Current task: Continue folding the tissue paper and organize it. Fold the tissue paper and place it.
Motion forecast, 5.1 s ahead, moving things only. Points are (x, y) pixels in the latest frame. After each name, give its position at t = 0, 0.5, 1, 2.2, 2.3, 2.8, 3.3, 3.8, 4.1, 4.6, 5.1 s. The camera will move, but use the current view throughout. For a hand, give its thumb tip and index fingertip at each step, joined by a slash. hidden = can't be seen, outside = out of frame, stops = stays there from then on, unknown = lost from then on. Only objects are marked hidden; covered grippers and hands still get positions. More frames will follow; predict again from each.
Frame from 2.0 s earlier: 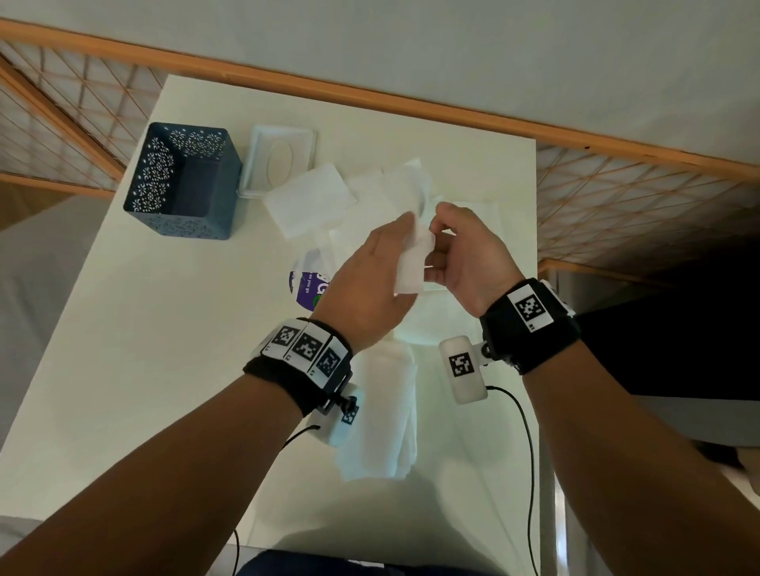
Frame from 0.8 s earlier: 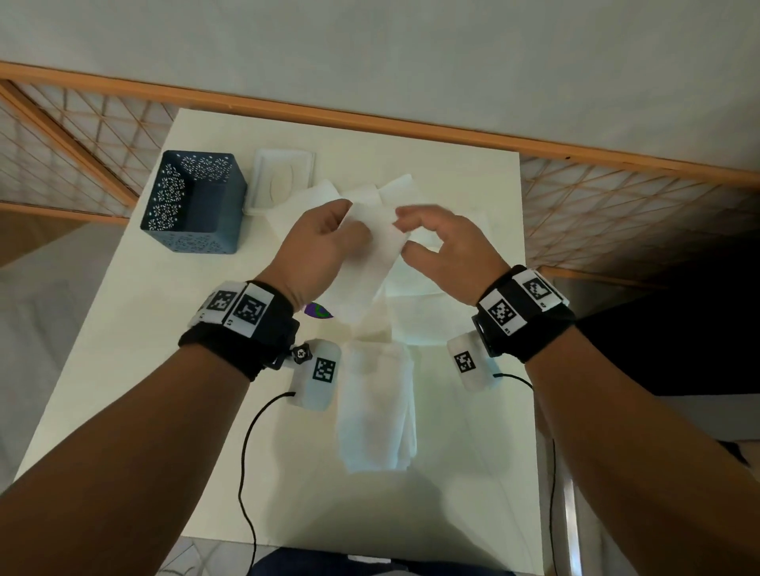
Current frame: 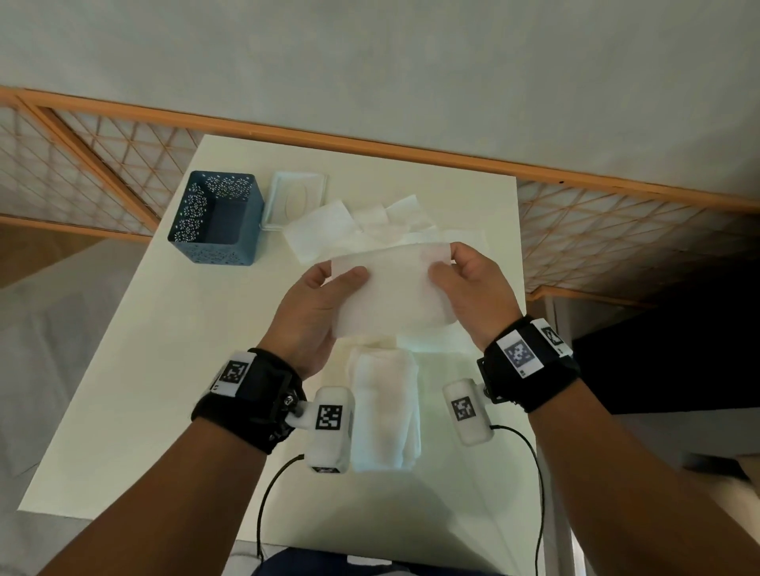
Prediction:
white tissue sheet: (393, 289) (394, 290) (394, 318) (386, 409) (386, 409) (387, 407) (387, 407) (387, 407) (387, 407) (387, 407) hidden
white tissue sheet: (435, 338) (435, 338) (435, 338) (435, 338) (435, 338) (411, 329) (414, 294) (431, 284) (418, 298) (395, 320) (386, 398)
left hand: (362, 271)/(361, 263) (347, 280)/(363, 263) (323, 284)/(351, 299) (392, 368)/(398, 361) (393, 368)/(398, 354) (381, 351)/(374, 320) (377, 333)/(379, 327) (374, 265)/(393, 284) (396, 290)/(394, 296) (379, 318)/(383, 316) (363, 380)/(350, 393)
right hand: (434, 269)/(423, 266) (434, 270)/(424, 249) (453, 295)/(441, 291) (423, 414)/(441, 429) (438, 391)/(448, 400) (436, 345)/(429, 322) (437, 293)/(446, 299) (452, 277)/(432, 269) (439, 288)/(403, 282) (414, 295)/(403, 306) (399, 389)/(415, 395)

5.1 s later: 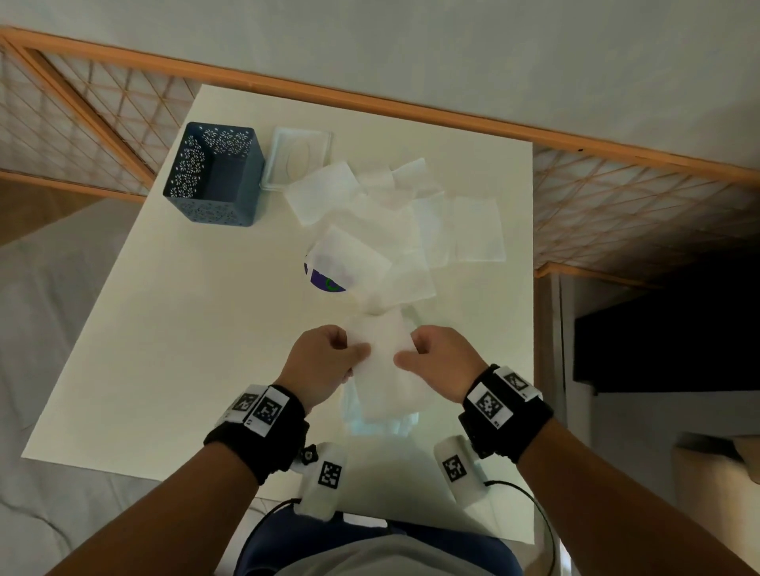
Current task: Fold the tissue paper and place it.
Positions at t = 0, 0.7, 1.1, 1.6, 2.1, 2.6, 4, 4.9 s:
white tissue sheet: (385, 362) (391, 347) (391, 347) (391, 347) (391, 347) hidden hidden hidden
white tissue sheet: (349, 259) (349, 259) (383, 219) (415, 168) (387, 264) (380, 342) (382, 392) (382, 392)
white tissue sheet: (401, 280) (401, 280) (401, 280) (401, 280) (401, 280) (401, 280) (409, 243) (399, 283)
left hand: (363, 346)/(349, 358) (360, 251)/(371, 234) (355, 245)/(363, 250) (376, 221)/(372, 223) (364, 287)/(367, 283) (365, 337)/(362, 344) (360, 313)/(344, 297) (373, 281)/(376, 251)
right hand: (399, 356)/(415, 363) (396, 359)/(418, 361) (431, 300)/(449, 312) (435, 271)/(446, 279) (415, 247)/(431, 247) (404, 251)/(428, 238) (429, 218)/(441, 228) (437, 277)/(428, 252)

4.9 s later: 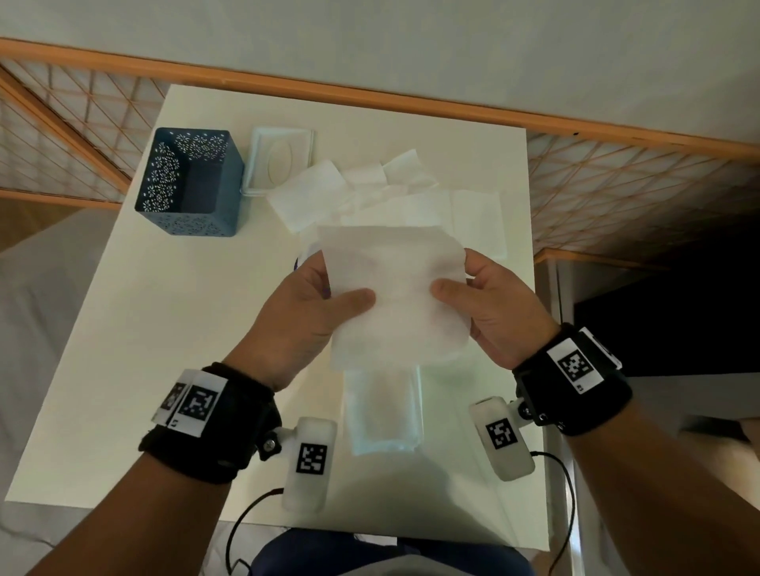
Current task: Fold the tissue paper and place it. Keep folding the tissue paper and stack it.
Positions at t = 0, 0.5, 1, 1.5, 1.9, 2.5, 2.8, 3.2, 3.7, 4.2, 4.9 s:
white tissue sheet: (395, 297) (399, 326) (381, 346) (380, 378) (378, 392) (386, 398) stops
white tissue sheet: hidden (398, 234) (398, 234) (398, 234) (398, 234) (398, 234) (398, 234) (397, 229) (394, 228) (419, 250) (407, 284)
left hand: (367, 298)/(368, 264) (317, 299)/(341, 281) (339, 310)/(343, 297) (384, 323)/(399, 298) (393, 343)/(399, 320) (370, 322)/(367, 307) (355, 303)/(357, 303) (357, 286)/(358, 288) (348, 282)/(347, 287) (345, 284)/(337, 297) (371, 288)/(384, 275)
right hand: (436, 288)/(425, 261) (444, 309)/(441, 305) (446, 306)/(451, 323) (404, 378)/(411, 367) (409, 391)/(414, 394) (421, 322)/(439, 332) (412, 259)/(424, 244) (415, 238)/(448, 224) (434, 223)/(438, 239) (438, 233)/(461, 249) (456, 269)/(446, 256)

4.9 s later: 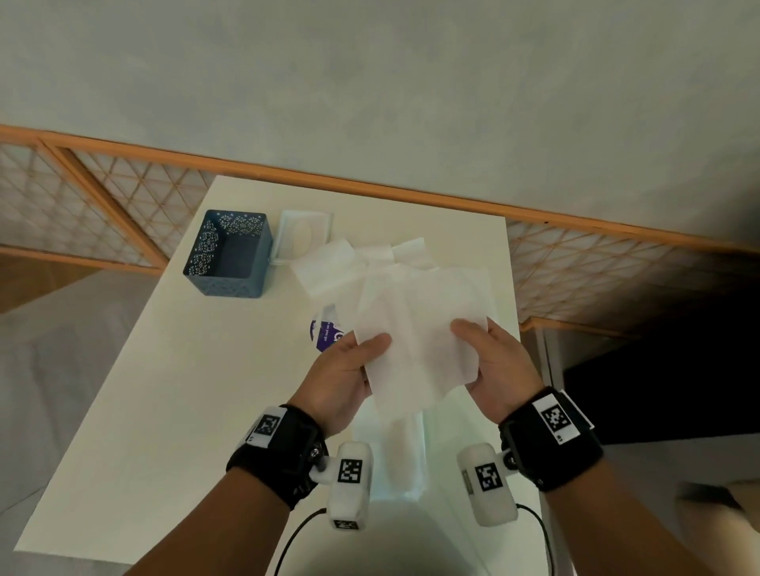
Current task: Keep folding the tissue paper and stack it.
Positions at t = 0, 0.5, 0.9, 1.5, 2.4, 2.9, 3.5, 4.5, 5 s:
white tissue sheet: (416, 338) (393, 349) (387, 334) (390, 370) (387, 436) (388, 448) stops
white tissue sheet: hidden hidden hidden (385, 290) (385, 290) (385, 290) (385, 290) (403, 290) (390, 306)
white tissue sheet: hidden hidden hidden hidden (377, 332) (377, 332) (377, 332) (390, 333) (398, 334)
white tissue sheet: hidden hidden hidden (428, 299) (428, 299) (428, 299) (423, 295) (424, 267) (431, 275)
left hand: (387, 341)/(395, 332) (387, 334)/(396, 333) (385, 328)/(396, 333) (385, 347)/(394, 341) (362, 413)/(354, 426) (364, 386)/(350, 402) (367, 339)/(362, 349) (398, 310)/(401, 322) (374, 309)/(384, 309)
right hand: (454, 327)/(446, 317) (410, 355)/(416, 357) (392, 359)/(392, 353) (423, 336)/(402, 350) (414, 416)/(420, 425) (422, 330)/(432, 342) (417, 288)/(439, 287) (420, 283)/(406, 302) (437, 302)/(433, 321)

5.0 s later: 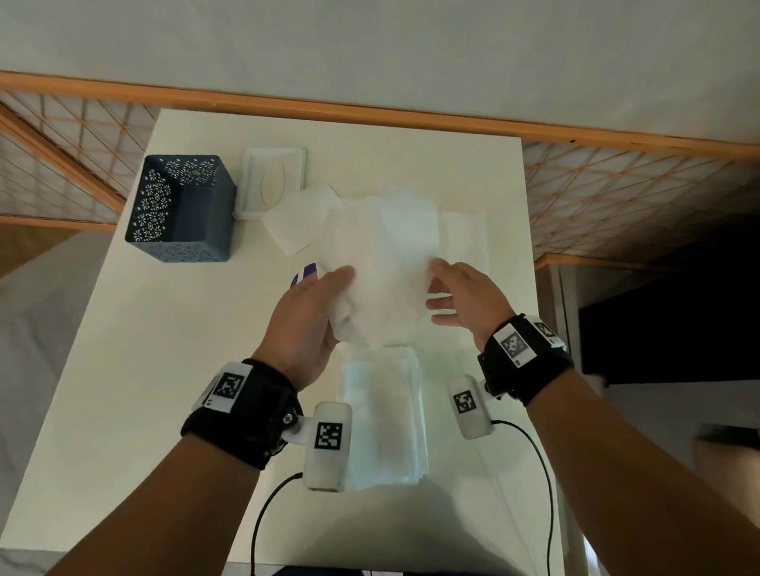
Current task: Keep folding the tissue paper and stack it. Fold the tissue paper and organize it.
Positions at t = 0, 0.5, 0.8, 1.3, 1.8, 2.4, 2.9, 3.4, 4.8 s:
white tissue sheet: (374, 267) (356, 274) (343, 274) (301, 267) (281, 251) (325, 292) (363, 311) (384, 338) (385, 414)
white tissue sheet: (386, 303) (378, 324) (373, 351) (396, 329) stops
white tissue sheet: (413, 238) (414, 264) (400, 289) (399, 269) (390, 316) stops
left hand: (351, 276)/(365, 274) (328, 274)/(334, 271) (317, 270)/(321, 282) (281, 277)/(281, 288) (270, 262)/(281, 244) (291, 293)/(323, 272) (317, 317)/(309, 323) (355, 336)/(357, 377) (364, 406)/(349, 406)
right hand: (434, 258)/(430, 281) (431, 257)/(418, 256) (427, 261)/(435, 284) (443, 251)/(467, 267) (421, 253)/(435, 248) (390, 261)/(349, 296) (392, 316)/(393, 305) (383, 327)/(377, 329) (426, 313)/(436, 292)

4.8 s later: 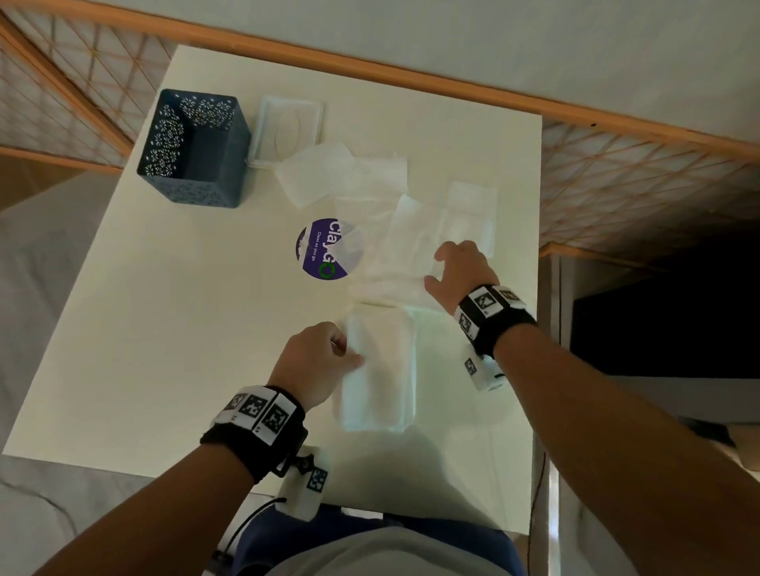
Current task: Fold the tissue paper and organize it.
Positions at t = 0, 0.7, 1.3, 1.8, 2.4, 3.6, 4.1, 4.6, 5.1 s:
white tissue sheet: (392, 289) (389, 287) (389, 296) (429, 228) (408, 247) (379, 240) (388, 285) (396, 344) (382, 374)
left hand: (361, 356)/(346, 355) (369, 347)/(332, 310) (367, 322)/(347, 306) (409, 270)/(381, 234) (380, 234)/(404, 245) (327, 199)/(344, 195) (396, 254)/(377, 220) (377, 309)/(382, 302) (355, 346)/(345, 357)
right hand: (428, 277)/(440, 259) (424, 267)/(432, 257) (420, 298)/(426, 300) (454, 210)/(439, 216) (448, 232)/(425, 237) (445, 238)/(450, 194) (423, 248)/(418, 217) (425, 289)/(404, 248) (442, 325)/(451, 283)

